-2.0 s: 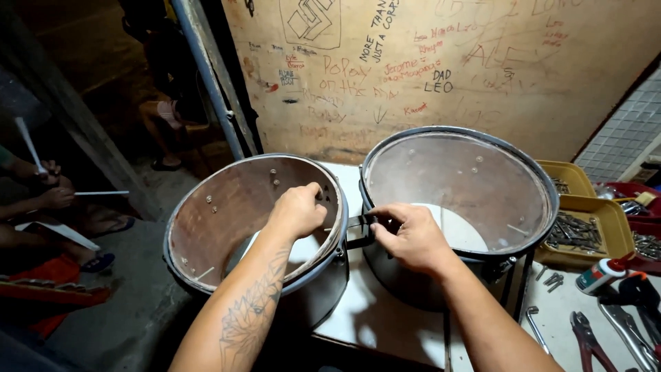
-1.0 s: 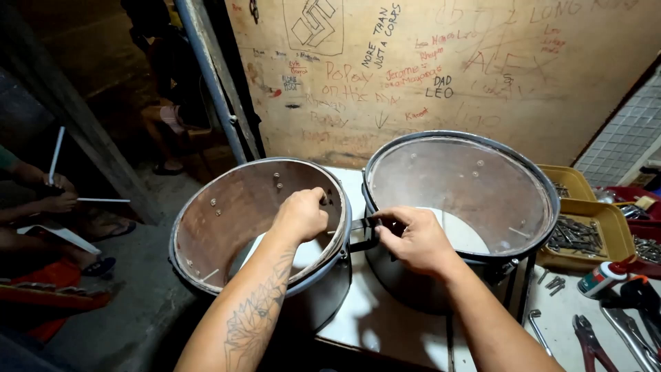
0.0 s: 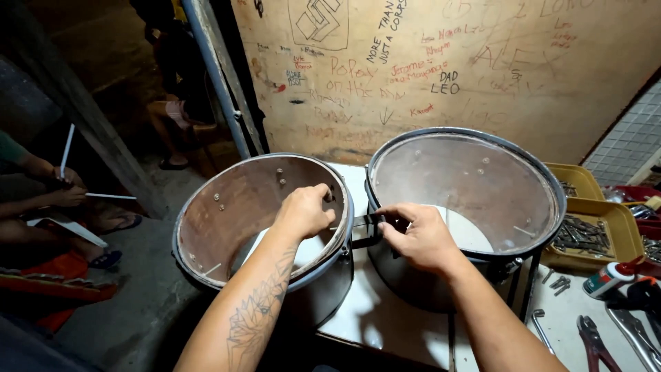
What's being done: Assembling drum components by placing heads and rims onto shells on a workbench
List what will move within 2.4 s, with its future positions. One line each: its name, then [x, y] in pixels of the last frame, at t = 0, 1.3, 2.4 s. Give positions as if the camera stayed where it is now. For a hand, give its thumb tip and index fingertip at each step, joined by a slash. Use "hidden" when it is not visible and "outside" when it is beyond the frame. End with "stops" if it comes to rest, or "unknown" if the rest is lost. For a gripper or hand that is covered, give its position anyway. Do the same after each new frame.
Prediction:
black metal drum carrier frame: [364, 230] [365, 232] [392, 235]
left hand: [326, 215]/[327, 204] [323, 210]/[324, 210] [379, 231]/[379, 224]
right hand: [383, 225]/[375, 213] [385, 223]/[376, 209] [388, 215]/[385, 204]

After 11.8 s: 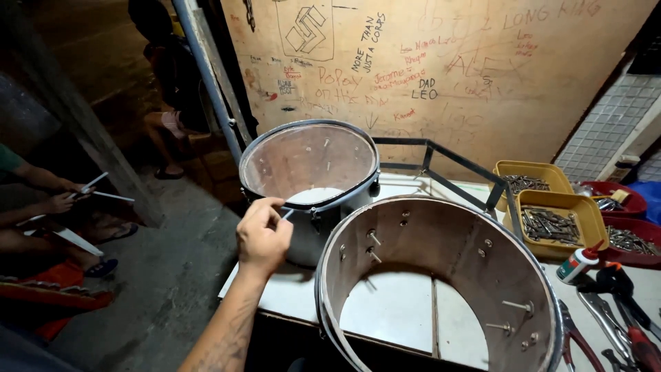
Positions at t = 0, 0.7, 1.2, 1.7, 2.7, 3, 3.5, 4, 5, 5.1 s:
silver bolt: [287, 214] [297, 209] [308, 209] [304, 211] [301, 204] [307, 202] [306, 201] hidden hidden hidden
left hand: [282, 219]/[278, 228] [298, 211]/[300, 204] [304, 213]/[302, 214] [303, 217]/[305, 207] [303, 200]/[295, 193] [305, 198]/[298, 194] [316, 202]/[301, 201] [310, 202]/[305, 203] [332, 201]/[314, 200] [339, 202]/[313, 200]

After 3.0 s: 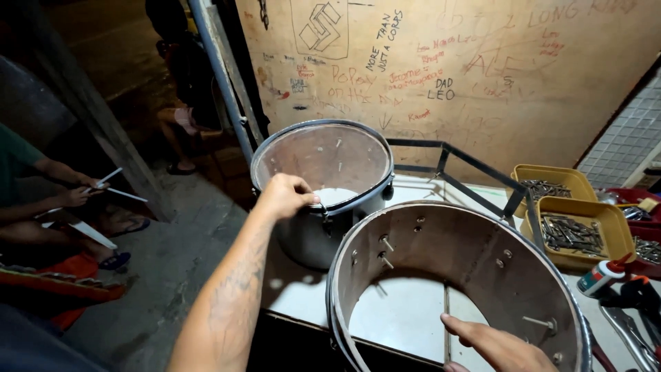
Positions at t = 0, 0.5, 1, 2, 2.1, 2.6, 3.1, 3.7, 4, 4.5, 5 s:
left hand: [319, 200]/[312, 196] [330, 205]/[315, 203] [325, 204]/[319, 205] [346, 203]/[328, 202] [353, 205]/[327, 202] [360, 204]/[328, 198] stops
right hand: [447, 366]/[438, 310] [452, 362]/[446, 312] [452, 356]/[444, 309] [469, 344]/[470, 301] [464, 339]/[467, 299] [491, 347]/[537, 297] [461, 353]/[460, 303] [468, 362]/[462, 308] stops

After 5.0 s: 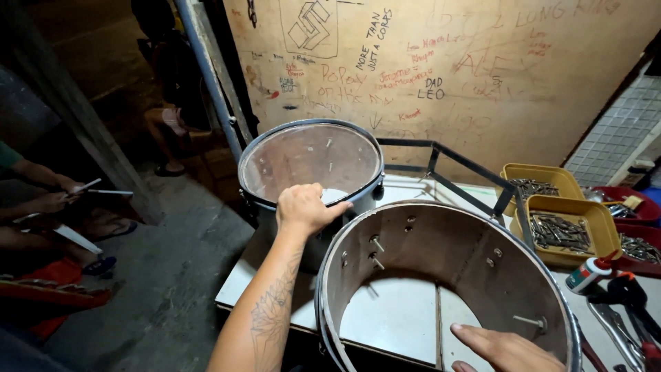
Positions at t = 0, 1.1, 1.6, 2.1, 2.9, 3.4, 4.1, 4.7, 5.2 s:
left hand: [349, 203]/[318, 203] [348, 203]/[317, 201] [349, 205]/[319, 194] [349, 204]/[318, 198] [347, 203]/[320, 183] [345, 207]/[320, 178] [347, 206]/[317, 195] [349, 205]/[318, 187] [356, 198]/[323, 174]
right hand: [462, 364]/[453, 313] [454, 362]/[446, 316] [445, 366]/[434, 321] [454, 366]/[461, 305] [471, 356]/[500, 304] [443, 364]/[434, 316] [445, 363]/[440, 315] [444, 364]/[438, 321] [444, 364]/[439, 323]

